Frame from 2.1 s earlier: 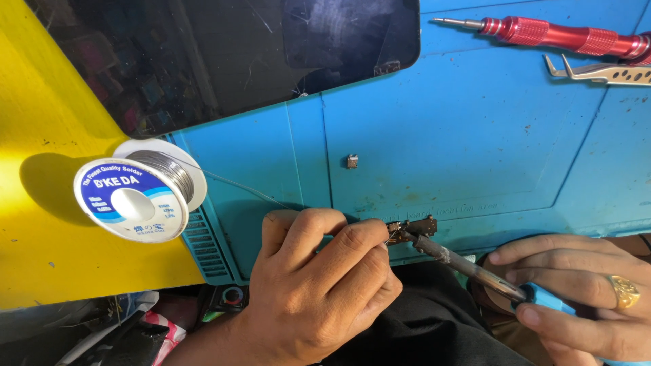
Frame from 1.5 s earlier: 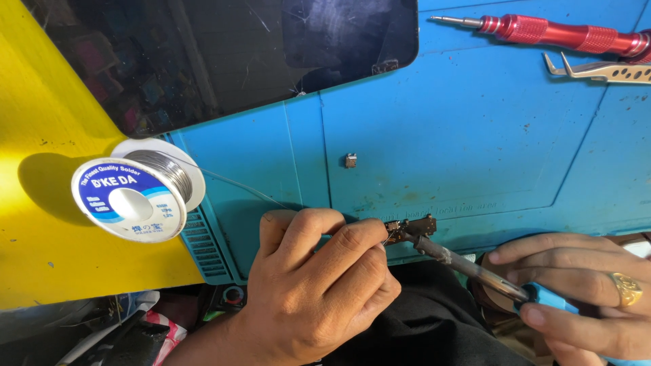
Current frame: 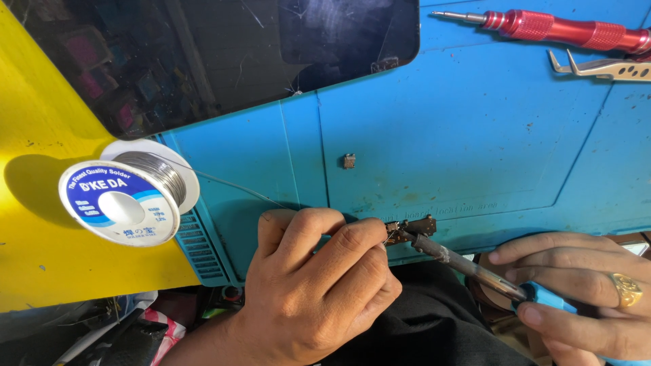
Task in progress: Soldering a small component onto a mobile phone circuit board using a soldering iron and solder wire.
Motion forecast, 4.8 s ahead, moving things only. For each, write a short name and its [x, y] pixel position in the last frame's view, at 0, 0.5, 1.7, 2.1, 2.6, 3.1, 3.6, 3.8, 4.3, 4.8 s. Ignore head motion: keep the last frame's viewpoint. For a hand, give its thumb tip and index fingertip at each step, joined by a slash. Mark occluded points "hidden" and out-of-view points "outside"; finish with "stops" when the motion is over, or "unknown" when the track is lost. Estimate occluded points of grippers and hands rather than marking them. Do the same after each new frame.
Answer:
left hand: [369, 244]/[376, 265] [371, 250]/[376, 271] [362, 243]/[365, 276] [362, 244]/[365, 277] [365, 243]/[367, 272] [366, 243]/[371, 266] [364, 243]/[368, 273] [374, 262]/[364, 279] [377, 243]/[377, 236] [379, 245]/[377, 235]
right hand: [535, 328]/[517, 308] [533, 326]/[516, 305] [532, 330]/[514, 306] [532, 335]/[512, 306] [536, 345]/[515, 312] [533, 341]/[515, 311] [536, 349]/[512, 310] [533, 348]/[513, 310] [532, 337]/[511, 306] [535, 341]/[512, 307]

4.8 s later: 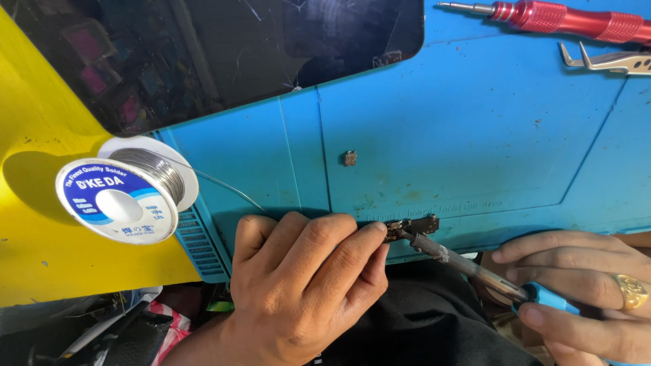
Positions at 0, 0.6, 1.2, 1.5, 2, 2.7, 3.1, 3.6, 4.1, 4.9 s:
right hand: [540, 343]/[517, 308] [538, 344]/[518, 310] [542, 344]/[515, 306] [537, 348]/[517, 306] [552, 352]/[522, 308] [542, 346]/[520, 307] [538, 347]/[518, 304] [542, 345]/[519, 307] [543, 347]/[519, 303] [548, 340]/[518, 305]

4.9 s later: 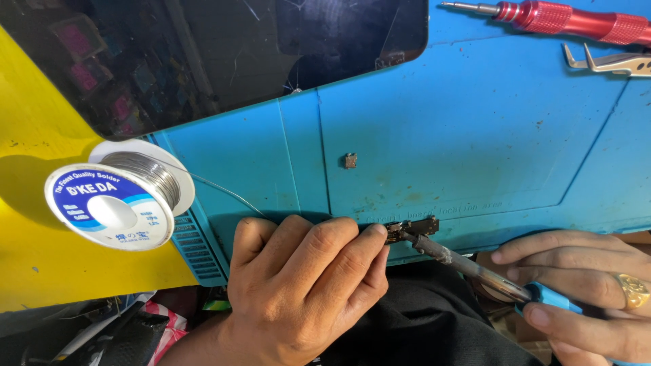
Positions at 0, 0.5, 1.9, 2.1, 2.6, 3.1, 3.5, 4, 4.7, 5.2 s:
soldering iron with blue handle: [499, 283] [501, 283] [501, 282] [501, 283] [499, 282] [500, 283] [500, 284] [568, 264] [504, 292] [489, 287]
left hand: [379, 237]/[378, 239] [380, 238]/[380, 239] [381, 239]/[378, 239] [379, 237]/[378, 239] [381, 240]/[380, 239] [380, 237]/[378, 239] [381, 239]/[379, 241] [389, 253]/[382, 235] [384, 245]/[380, 238] [379, 239]/[379, 235]
right hand: [548, 340]/[519, 305] [552, 346]/[521, 306] [553, 344]/[520, 305] [552, 343]/[523, 307] [538, 345]/[519, 305] [539, 342]/[520, 308] [547, 349]/[522, 308] [639, 310]/[556, 273] [567, 353]/[534, 312] [539, 347]/[520, 309]

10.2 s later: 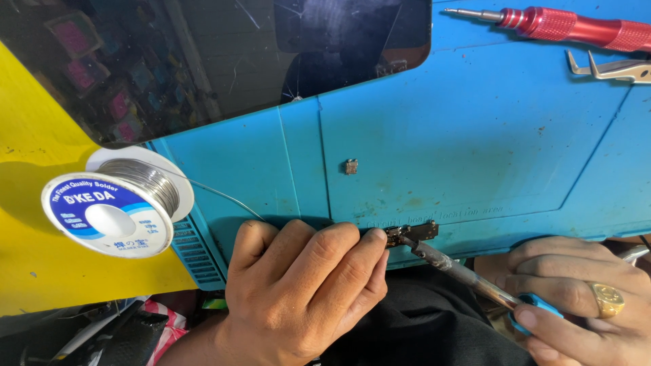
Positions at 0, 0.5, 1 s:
soldering iron with blue handle: [487, 290] [488, 291] [504, 296]
right hand: [535, 347]/[517, 311] [536, 347]/[518, 312] [561, 354]/[539, 318]

